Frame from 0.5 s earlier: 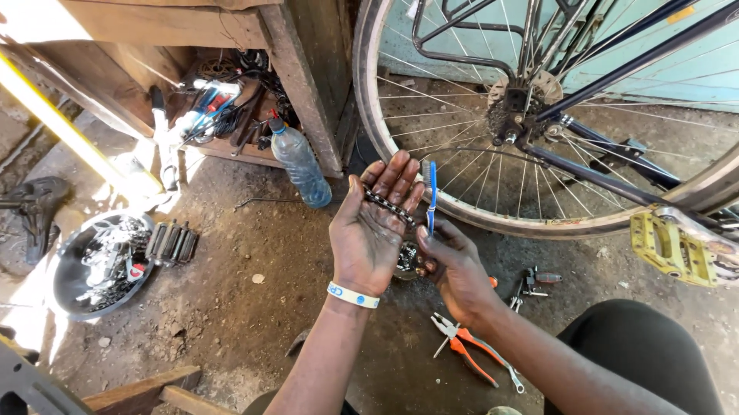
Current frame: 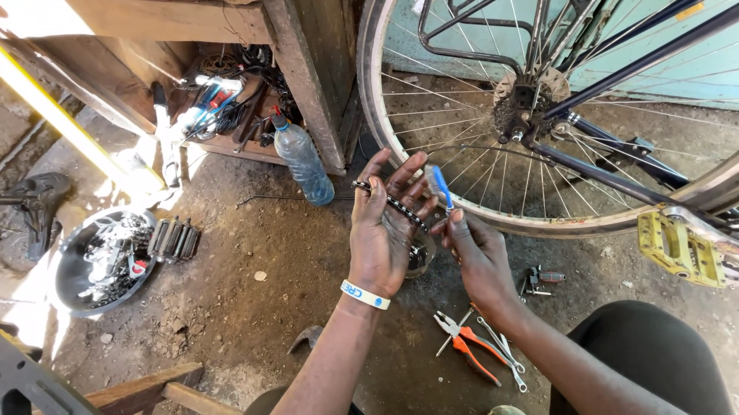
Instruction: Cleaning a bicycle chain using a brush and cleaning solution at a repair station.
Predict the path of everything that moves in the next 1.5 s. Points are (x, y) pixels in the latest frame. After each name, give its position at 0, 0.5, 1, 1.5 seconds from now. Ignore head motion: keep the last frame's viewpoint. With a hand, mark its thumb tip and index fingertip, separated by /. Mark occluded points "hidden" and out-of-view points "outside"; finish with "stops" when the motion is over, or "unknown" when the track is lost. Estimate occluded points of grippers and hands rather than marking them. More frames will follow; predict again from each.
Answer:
blue toothbrush: (445, 196) (420, 219) (446, 193) (548, 109)
bicycle chain: (398, 207) (396, 202) (393, 202) (441, 168)
left hand: (376, 178)/(388, 153) (381, 179)/(404, 168) (348, 170)/(368, 156) (402, 175)/(440, 177)
right hand: (450, 215)/(429, 231) (429, 230)/(420, 256) (434, 217)/(420, 217) (488, 147)/(483, 149)

